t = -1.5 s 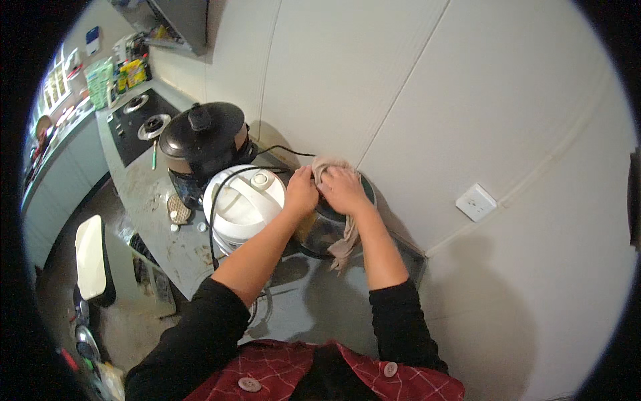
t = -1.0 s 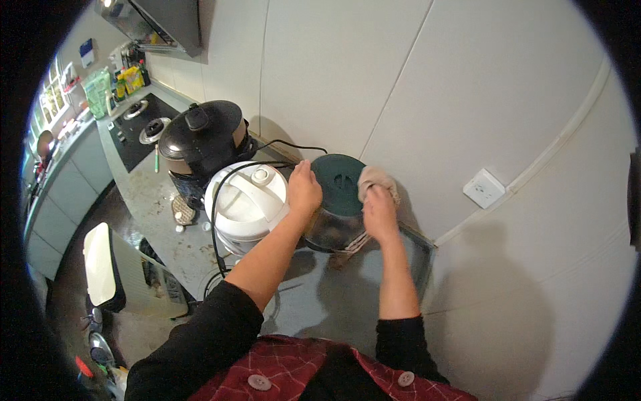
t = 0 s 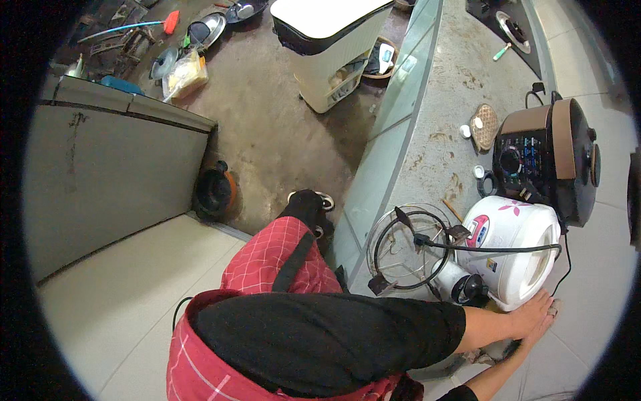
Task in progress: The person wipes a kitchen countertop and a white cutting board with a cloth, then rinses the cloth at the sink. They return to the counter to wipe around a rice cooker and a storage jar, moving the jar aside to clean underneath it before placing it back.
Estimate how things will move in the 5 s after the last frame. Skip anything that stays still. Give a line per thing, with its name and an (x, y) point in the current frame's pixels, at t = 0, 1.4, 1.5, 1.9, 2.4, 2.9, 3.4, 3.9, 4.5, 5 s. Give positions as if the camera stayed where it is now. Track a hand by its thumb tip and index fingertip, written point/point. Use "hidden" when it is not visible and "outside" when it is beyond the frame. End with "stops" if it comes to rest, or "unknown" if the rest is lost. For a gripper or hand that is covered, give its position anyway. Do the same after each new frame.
beige cleaning cloth: (483, 356) (528, 343) (529, 337) (544, 310) (529, 336) (533, 330) (511, 354) (469, 353) (497, 361) (444, 344)
clear storage jar with green lid: (501, 348) (500, 349) (498, 344) (495, 343) (509, 315) (497, 310) (504, 320) (496, 324) (486, 336) (484, 325)
left hand: (536, 321)/(548, 301) (536, 322)/(545, 299) (538, 322)/(546, 298) (531, 319)/(543, 300) (531, 298)/(541, 278) (533, 284)/(537, 271) (535, 288)/(537, 273) (524, 315)/(526, 299) (516, 333)/(521, 316) (523, 317)/(524, 299)
right hand: (538, 311)/(543, 306) (525, 338)/(534, 334) (521, 339)/(531, 335) (530, 323)/(537, 315) (521, 330)/(517, 328) (524, 323)/(523, 319) (519, 354)/(519, 342) (463, 340)/(469, 340) (513, 361)/(514, 350) (453, 352)/(454, 349)

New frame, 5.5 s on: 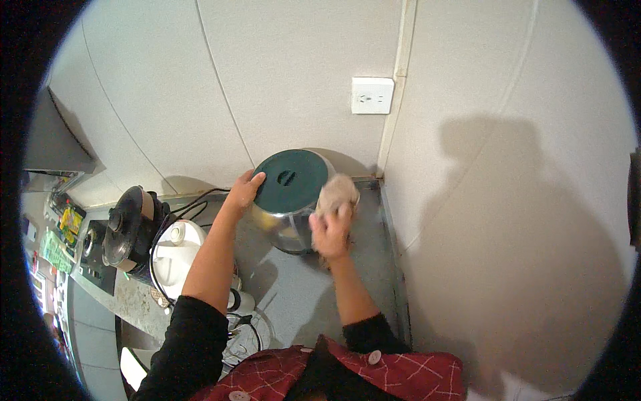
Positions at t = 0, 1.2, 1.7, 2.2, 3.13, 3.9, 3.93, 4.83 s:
beige cleaning cloth: (339, 195) (326, 257) (315, 185) (345, 251) (354, 252) (370, 251) (371, 238) (359, 272)
clear storage jar with green lid: (292, 198) (295, 222) (298, 224) (301, 223) (303, 224) (308, 221) stops
left hand: (263, 174)/(262, 173) (291, 190)/(270, 163) (291, 203)/(265, 176) (295, 199)/(268, 173) (300, 210)/(284, 169) (278, 188)/(258, 174) (273, 192)/(251, 184) (292, 218)/(259, 191)
right hand: (313, 214)/(320, 201) (305, 285)/(310, 269) (300, 172)/(297, 173) (352, 222)/(340, 217) (321, 170)/(309, 180) (369, 254)/(357, 257) (377, 244)/(359, 245) (327, 173)/(314, 189)

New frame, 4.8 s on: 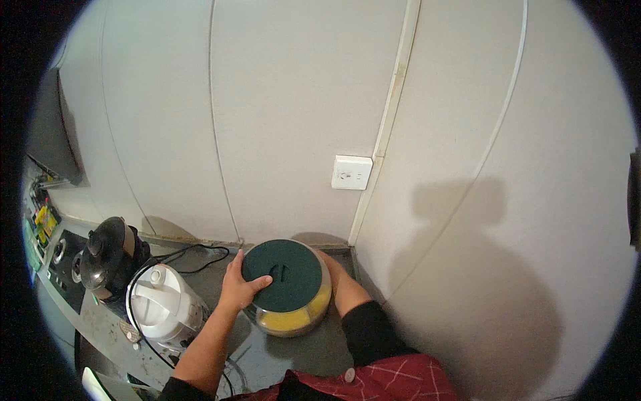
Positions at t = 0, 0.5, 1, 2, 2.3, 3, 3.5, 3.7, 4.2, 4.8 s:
beige cleaning cloth: (330, 333) (325, 343) (311, 264) (334, 337) (328, 305) (271, 271) (303, 285) (320, 287) (290, 266) (291, 275)
clear storage jar with green lid: (286, 286) (281, 286) (284, 284) (278, 316) (262, 328) (269, 320) (267, 324) (264, 325) (268, 316) (265, 322)
left hand: (269, 281)/(239, 252) (272, 257)/(253, 225) (276, 256)/(257, 236) (279, 304)/(273, 260) (260, 321)/(250, 275) (266, 321)/(254, 276) (268, 321)/(256, 277) (269, 321)/(256, 278) (270, 318)/(259, 276) (272, 316)/(258, 276)
right hand: (302, 241)/(288, 255) (325, 325)/(319, 327) (296, 281)/(299, 271) (329, 322)/(331, 316) (321, 279)/(334, 274) (238, 277)/(239, 273) (302, 274)/(302, 268) (322, 255)/(326, 250) (259, 260)/(261, 255) (291, 256)/(291, 251)

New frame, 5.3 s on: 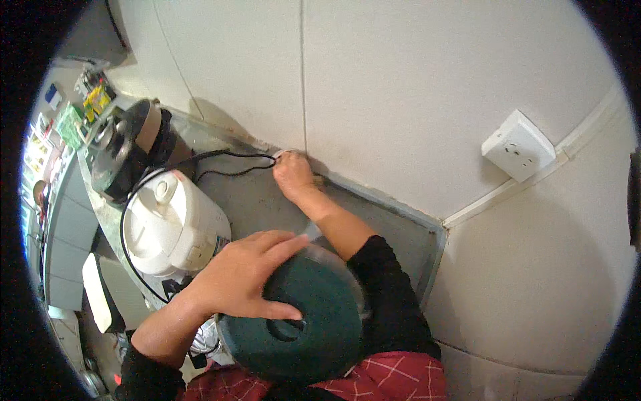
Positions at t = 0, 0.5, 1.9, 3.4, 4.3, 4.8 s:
beige cleaning cloth: (312, 176) (360, 217) (383, 190) (331, 182) (357, 209) (410, 227)
clear storage jar with green lid: (294, 314) (288, 322) (286, 310) (278, 310) (280, 310) (282, 318)
left hand: (301, 314)/(306, 238) (302, 307)/(299, 233) (303, 301)/(297, 230) (291, 297)/(284, 228) (285, 292)/(276, 222) (287, 285)/(277, 217)
right hand: (283, 169)/(284, 165) (381, 201)/(381, 196) (384, 198)/(382, 191) (321, 185)/(322, 177) (365, 203)/(364, 191) (420, 231)/(426, 228)

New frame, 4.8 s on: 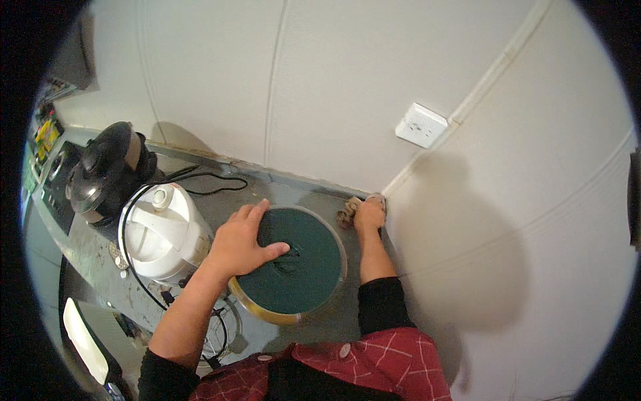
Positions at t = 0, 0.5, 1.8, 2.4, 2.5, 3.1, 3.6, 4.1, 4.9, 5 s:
beige cleaning cloth: (353, 211) (350, 218) (330, 359) (333, 324) (334, 316) (335, 325) (335, 299) (280, 325) (260, 347) (260, 347)
clear storage jar with green lid: (289, 264) (282, 267) (281, 258) (327, 245) (334, 240) (357, 213) stops
black stove burner grate: (210, 339) (210, 339) (210, 339) (210, 339) (210, 339) (210, 339) (210, 339) (210, 339) (195, 329) (192, 332)
left hand: (281, 249)/(264, 200) (275, 251)/(259, 203) (249, 243)/(238, 234) (303, 211)/(268, 206) (319, 203)/(280, 194) (347, 169)/(322, 181) (275, 245)/(275, 216) (152, 327)/(141, 315) (169, 345)/(167, 341) (165, 348)/(162, 344)
right hand: (362, 211)/(366, 209) (365, 201)/(380, 199) (339, 347)/(352, 338) (309, 329)/(335, 308) (310, 325)/(337, 306) (332, 267)/(361, 258) (320, 318)/(344, 289) (283, 338)/(285, 324) (227, 307)/(225, 302) (228, 308)/(227, 303)

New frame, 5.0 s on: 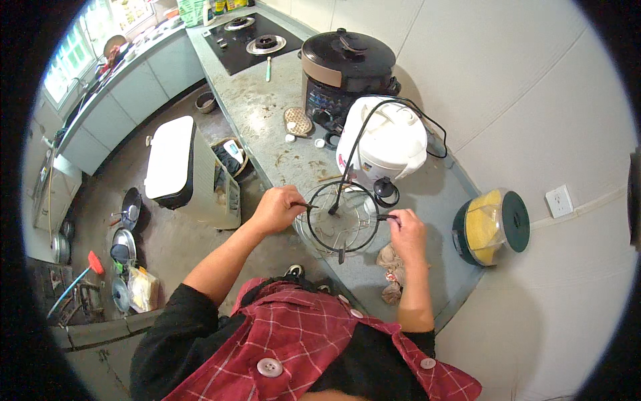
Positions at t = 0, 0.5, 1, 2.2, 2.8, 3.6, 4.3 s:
black stove burner grate: (343, 217) (307, 222) (269, 191) (248, 20) (263, 38) (266, 43) (268, 42)
black power cord: (370, 115) (370, 115) (370, 106) (467, 150) (458, 166) (465, 159) (450, 142)
left hand: (303, 211)/(302, 206) (278, 199)/(273, 196) (295, 165)/(290, 159) (241, 20)/(240, 23) (252, 45)/(250, 48) (247, 49)/(245, 50) (246, 50)/(246, 50)
right hand: (391, 221)/(394, 216) (348, 235)/(350, 229) (330, 149)/(328, 157) (488, 160)/(472, 164) (474, 193)/(462, 194) (462, 186)/(454, 189) (452, 166)/(444, 172)

